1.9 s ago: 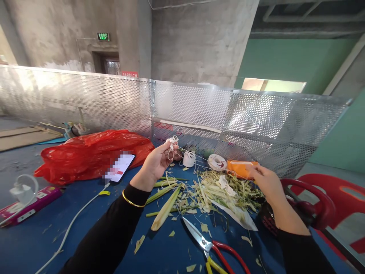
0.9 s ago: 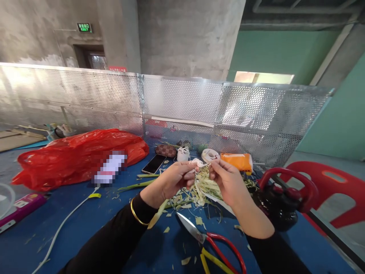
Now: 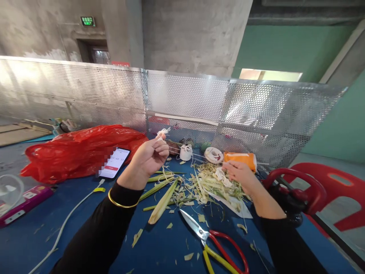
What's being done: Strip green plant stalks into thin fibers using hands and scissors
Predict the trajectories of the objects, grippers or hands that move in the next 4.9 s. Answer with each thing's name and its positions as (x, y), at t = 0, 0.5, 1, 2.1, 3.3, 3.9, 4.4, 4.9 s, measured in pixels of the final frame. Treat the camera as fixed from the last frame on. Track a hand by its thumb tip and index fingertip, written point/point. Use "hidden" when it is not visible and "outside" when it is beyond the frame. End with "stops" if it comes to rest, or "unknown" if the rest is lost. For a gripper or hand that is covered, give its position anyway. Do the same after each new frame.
tangled white string: (163, 135) (130, 127) (151, 125) (205, 158) (209, 159) (241, 200) (225, 211) (212, 179)
left hand: (164, 139)/(161, 136) (133, 134)/(126, 128) (151, 132)/(152, 129) (204, 158)/(208, 163) (192, 160)/(182, 168) (208, 177)/(209, 168) (236, 199)/(234, 201) (218, 169)/(213, 175)
right hand: (221, 163)/(223, 170) (233, 166)/(233, 172) (232, 158)/(236, 155) (234, 162)/(232, 169) (323, 153)/(347, 163) (283, 158)/(292, 169) (270, 154)/(268, 163) (216, 172)/(221, 178)

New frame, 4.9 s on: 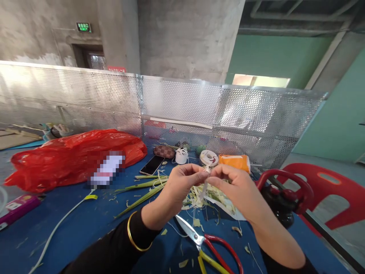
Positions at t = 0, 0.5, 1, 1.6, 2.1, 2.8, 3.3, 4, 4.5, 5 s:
tangled white string: (205, 183) (206, 181) (199, 192) (206, 176) (205, 175) (200, 166) (204, 173) (209, 176) (198, 185) (195, 182)
left hand: (210, 173)/(206, 178) (203, 165)/(199, 171) (204, 163)/(194, 175) (208, 169)/(201, 177) (207, 173)/(199, 179) (201, 165)/(199, 173) (207, 170)/(205, 175) (199, 164)/(195, 169) (203, 165)/(197, 171) (198, 159)/(191, 168)
right hand: (209, 176)/(214, 182) (212, 169)/(214, 177) (212, 166)/(214, 177) (219, 163)/(218, 168) (217, 163)/(218, 167) (259, 152)/(267, 143) (207, 169)/(208, 173) (215, 168)/(215, 171) (201, 175)/(203, 179) (206, 170)/(209, 181)

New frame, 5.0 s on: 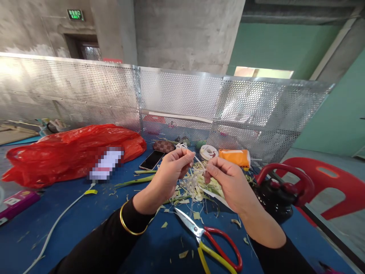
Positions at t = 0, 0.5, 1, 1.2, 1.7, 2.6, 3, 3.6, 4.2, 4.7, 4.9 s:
tangled white string: (194, 177) (198, 174) (196, 170) (194, 169) (197, 171) (195, 173) (196, 172) (194, 186) (196, 177) (199, 180) (201, 176)
left hand: (198, 153)/(191, 162) (199, 158)/(195, 166) (196, 154)/(193, 162) (195, 154)/(192, 161) (200, 157)/(195, 164) (202, 159)/(197, 166) (206, 165)/(201, 169) unknown
right hand: (206, 164)/(209, 175) (212, 160)/(213, 171) (219, 156)/(220, 164) (219, 153)/(223, 163) (206, 163)/(207, 168) (208, 161)/(205, 164) (206, 163)/(206, 169) (209, 164)/(212, 169) (203, 167)/(205, 170) (207, 167)/(209, 170) (210, 164)/(213, 169)

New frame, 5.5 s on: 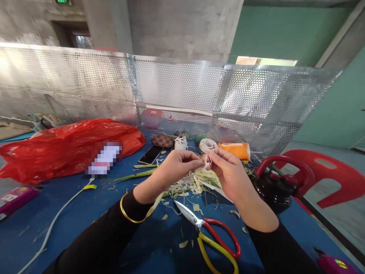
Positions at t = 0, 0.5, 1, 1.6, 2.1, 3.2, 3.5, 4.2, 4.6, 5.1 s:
tangled white string: (205, 164) (202, 162) (186, 155) (178, 160) (179, 150) (161, 157) (166, 168) (207, 224) (170, 240) (185, 191)
left hand: (206, 162)/(202, 168) (200, 157)/(196, 162) (187, 146)/(188, 153) (170, 133)/(174, 143) (170, 136)/(174, 146) (168, 137)/(169, 147) (172, 136)/(173, 149) (212, 200)/(217, 202) (191, 214)/(188, 217) (190, 162)/(189, 164)
right hand: (209, 152)/(210, 161) (214, 149)/(217, 160) (219, 149)/(215, 154) (233, 169)/(237, 178) (264, 134)/(263, 141) (236, 149)/(232, 145) (178, 178)/(180, 180) (208, 171)/(215, 185) (271, 189)/(274, 202) (350, 215)/(339, 224)

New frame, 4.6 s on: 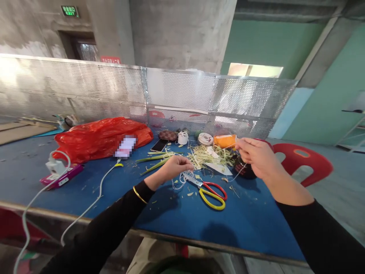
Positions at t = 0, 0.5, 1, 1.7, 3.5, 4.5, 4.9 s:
tangled white string: (184, 177) (190, 156) (185, 140) (178, 155) (174, 157) (176, 157) (177, 156)
red and yellow handled scissors: (200, 185) (200, 185) (200, 185) (200, 185) hidden (179, 211) (185, 206)
left hand: (194, 166)/(193, 171) (192, 143)/(191, 145) (192, 133)/(190, 130) (196, 190)/(196, 198) (139, 206)/(142, 204) (148, 190)/(150, 187) (146, 186)/(148, 183)
right hand: (234, 140)/(237, 149) (260, 143)/(259, 150) (261, 149)/(259, 153) (205, 155)/(204, 160) unknown

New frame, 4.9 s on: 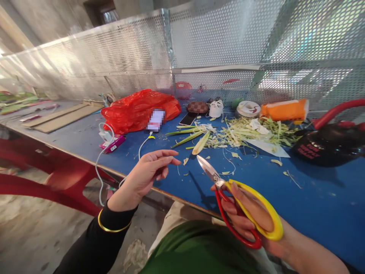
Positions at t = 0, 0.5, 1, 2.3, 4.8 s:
tangled white string: (208, 128) (208, 128) (208, 128) (208, 128) (226, 78)
red and yellow handled scissors: (220, 183) (250, 193) (260, 197) (223, 168) (234, 179)
short piece of white string: (178, 167) (175, 158) (168, 153) hidden hidden
short piece of white string: hidden hidden hidden (196, 160) (195, 168)
left hand: (175, 158)/(177, 155) (178, 151)/(180, 148) (210, 174)/(208, 176) (187, 150)/(184, 158) (233, 32)/(238, 35)
right hand: (229, 184)/(217, 191) (291, 195)/(244, 202) (294, 196)/(254, 208) (228, 164)/(220, 176) (247, 180)/(240, 167)

